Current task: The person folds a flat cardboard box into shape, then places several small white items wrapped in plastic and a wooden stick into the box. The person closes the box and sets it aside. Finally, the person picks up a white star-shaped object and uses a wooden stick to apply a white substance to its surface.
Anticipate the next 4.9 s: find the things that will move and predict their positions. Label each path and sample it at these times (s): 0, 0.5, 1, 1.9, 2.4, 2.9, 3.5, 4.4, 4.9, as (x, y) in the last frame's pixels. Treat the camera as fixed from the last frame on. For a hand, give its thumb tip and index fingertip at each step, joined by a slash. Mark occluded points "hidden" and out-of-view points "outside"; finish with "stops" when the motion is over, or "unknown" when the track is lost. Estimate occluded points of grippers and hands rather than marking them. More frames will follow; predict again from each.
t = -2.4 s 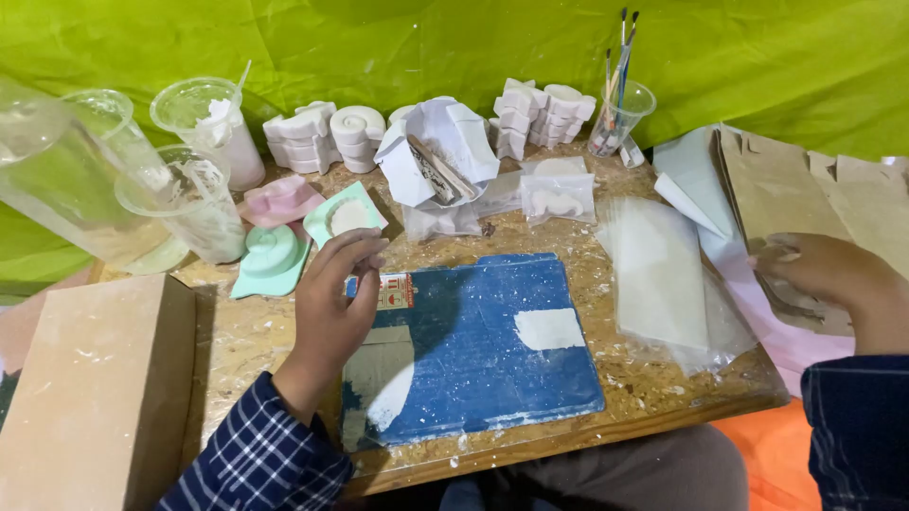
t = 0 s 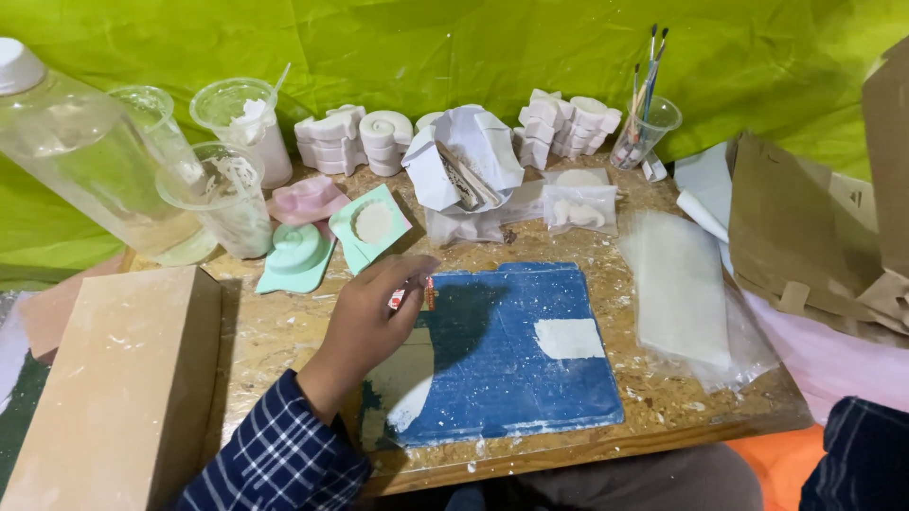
brown foldable cardboard box: hidden hidden (793, 241) (507, 225) (501, 215) (533, 275) (533, 293) (553, 282) (548, 281)
left hand: (419, 282)/(437, 266) (424, 292)/(440, 271) (449, 311)/(459, 266) (394, 278)/(375, 212) (353, 266)/(330, 193) (349, 348)/(344, 278) (365, 413)/(374, 405) (466, 382)/(469, 375) (472, 383)/(470, 380)

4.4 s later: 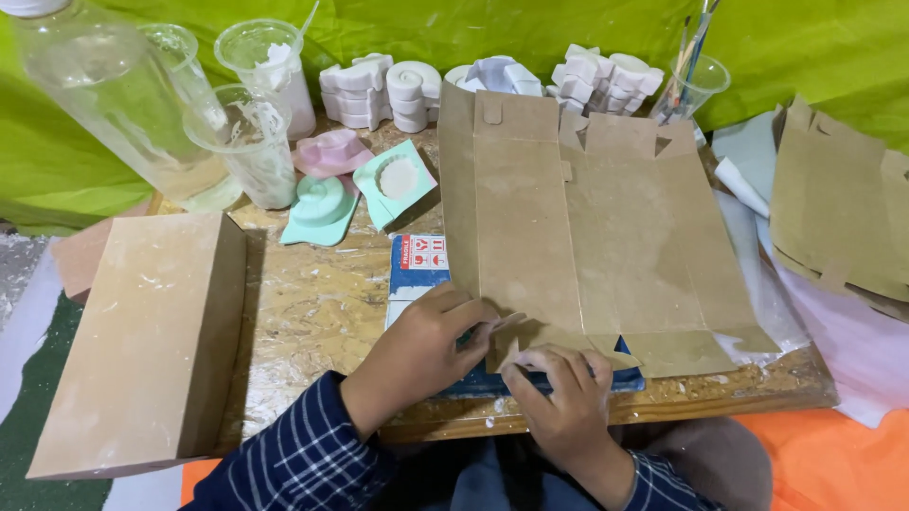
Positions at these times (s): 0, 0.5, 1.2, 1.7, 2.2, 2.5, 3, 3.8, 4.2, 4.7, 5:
left hand: (490, 329)/(494, 321) (496, 330)/(494, 328) (496, 328)/(496, 322) (492, 334)/(507, 326) (494, 339)/(509, 331) (488, 338)/(510, 326) (481, 337)/(508, 328) (486, 351)/(515, 329) (515, 375)/(518, 326) (510, 368)/(516, 337) (500, 363)/(505, 334)
right hand: (516, 361)/(504, 368) (512, 353)/(503, 345) (518, 354)/(505, 351) (519, 351)/(507, 348) (516, 353)/(504, 348) (519, 350)/(505, 344) (513, 351)/(503, 348) (517, 351)/(527, 373) (534, 346)/(531, 365) (523, 350)/(528, 371) (523, 357)/(532, 348)

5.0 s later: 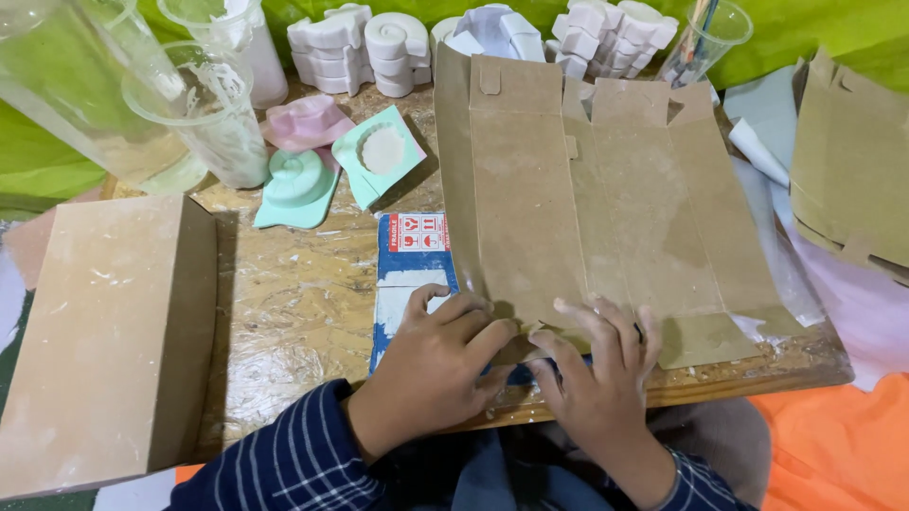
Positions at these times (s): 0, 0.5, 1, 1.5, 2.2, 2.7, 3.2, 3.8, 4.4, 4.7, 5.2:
brown foldable cardboard box: (594, 209) (591, 208) (589, 208) (589, 212) (589, 210) (591, 212) (592, 212) (614, 223) (517, 262) (554, 252) (416, 160)
left hand: (504, 358)/(509, 328) (482, 352)/(492, 337) (506, 373)/(494, 346) (469, 343)/(484, 342) (503, 359)/(498, 330) (489, 324)/(486, 335) (491, 335)/(486, 343) (458, 294)/(436, 244) (282, 210)/(361, 210) (409, 281)/(391, 275) (434, 300)/(455, 322)
right hand: (528, 350)/(537, 340) (528, 349)/(535, 341) (555, 329)/(536, 323) (516, 327)/(521, 333) (515, 317)/(517, 324) (510, 326)/(514, 303) (520, 346)/(526, 340) (563, 349)/(546, 343) (708, 344)/(680, 359) (753, 240)/(746, 272) (652, 303)/(716, 204)

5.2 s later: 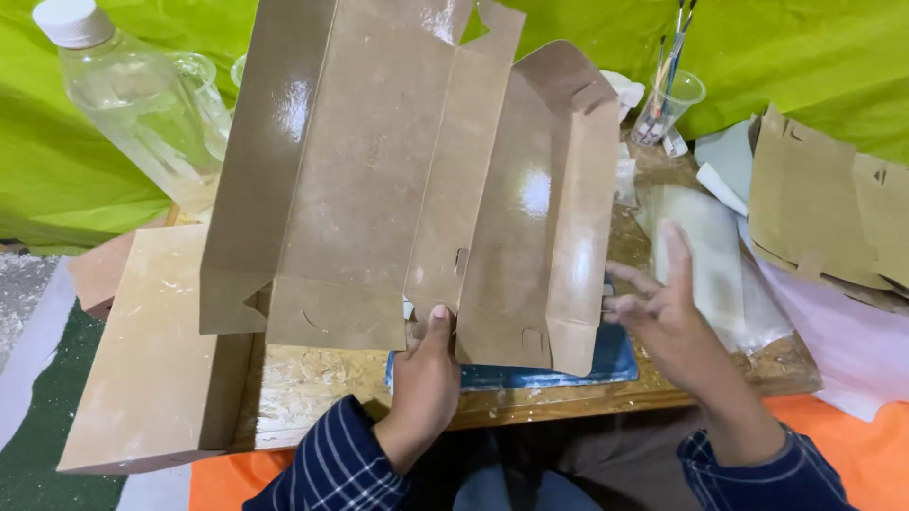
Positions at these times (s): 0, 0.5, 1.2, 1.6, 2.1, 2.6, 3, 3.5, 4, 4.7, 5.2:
brown foldable cardboard box: (426, 192) (444, 214) (474, 217) (476, 217) (471, 213) (463, 211) (463, 211) (467, 209) (461, 205) stops
left hand: (440, 309)/(458, 329) (383, 313)/(294, 294) (359, 319)/(310, 304) (541, 393)/(554, 324) (541, 324)/(558, 308) (516, 291)/(538, 265) (549, 291)/(550, 274) (543, 315)/(554, 312) (553, 295)/(562, 280) (562, 321)/(557, 292) (545, 277)/(552, 273)
right hand: (621, 301)/(671, 224) (601, 270)/(584, 247) (631, 272)/(608, 257) (633, 309)/(624, 280) (618, 342)/(612, 318) (608, 351)/(603, 319) (600, 323)/(600, 315) (609, 288)/(617, 286) (564, 331)/(577, 294) (569, 336)/(568, 320) (569, 304)/(571, 318)

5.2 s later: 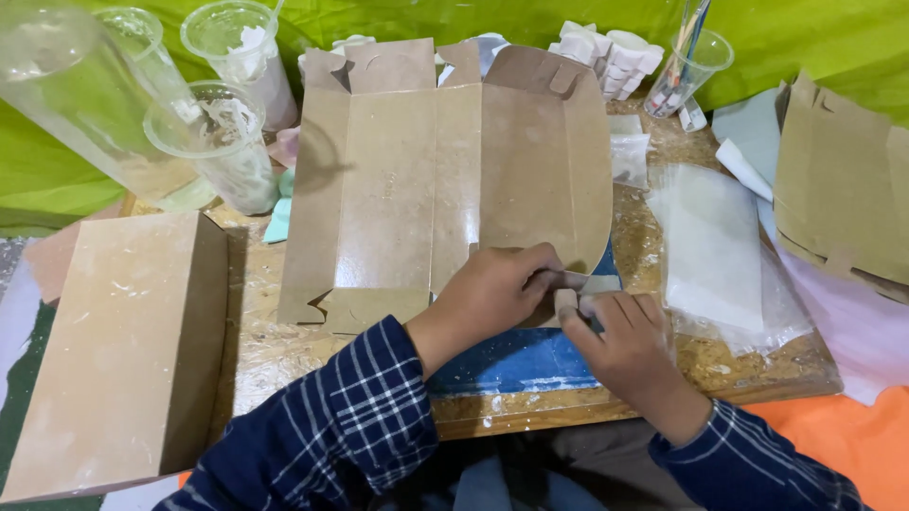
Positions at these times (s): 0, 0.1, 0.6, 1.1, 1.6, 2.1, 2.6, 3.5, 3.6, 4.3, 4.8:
brown foldable cardboard box: (450, 189) (452, 188) (452, 188) (452, 187) (450, 187) (449, 194) (449, 200) (487, 240) (486, 241) (494, 229) (495, 224)
left hand: (546, 276)/(553, 271) (549, 280)/(552, 277) (547, 291)/(557, 281) (543, 309)/(570, 287) (536, 307)/(557, 288) (544, 334)/(554, 303) (544, 321)/(550, 320) (447, 433)/(443, 380) (460, 434)/(458, 378) (446, 357)/(445, 350) (435, 368)/(455, 352)
right hand: (572, 307)/(573, 321) (573, 303)/(572, 309) (574, 301)/(573, 302) (577, 300)/(579, 310) (574, 311)/(581, 318) (572, 318)/(592, 302) (585, 308)/(584, 314) (677, 330)/(651, 313) (609, 390)/(616, 325) (536, 337)/(536, 337) (515, 340)/(505, 346)

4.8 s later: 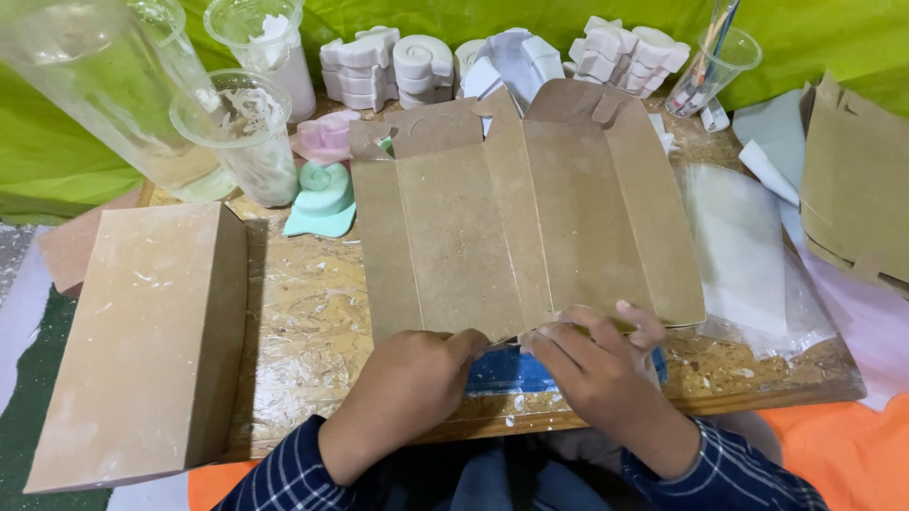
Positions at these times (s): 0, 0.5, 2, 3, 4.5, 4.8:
brown foldable cardboard box: (521, 220) (521, 217) (542, 211) (487, 294) (435, 263) (442, 258)
left hand: (457, 364)/(477, 348) (471, 401)/(461, 336) (379, 358)/(364, 320) (366, 486)/(355, 496) (494, 383)/(500, 386) (516, 345)/(496, 355)
right hand: (541, 337)/(531, 343) (529, 334)/(509, 336) (549, 359)/(537, 375) (611, 194)/(582, 209) (588, 382)/(594, 369) (607, 354)/(598, 339)

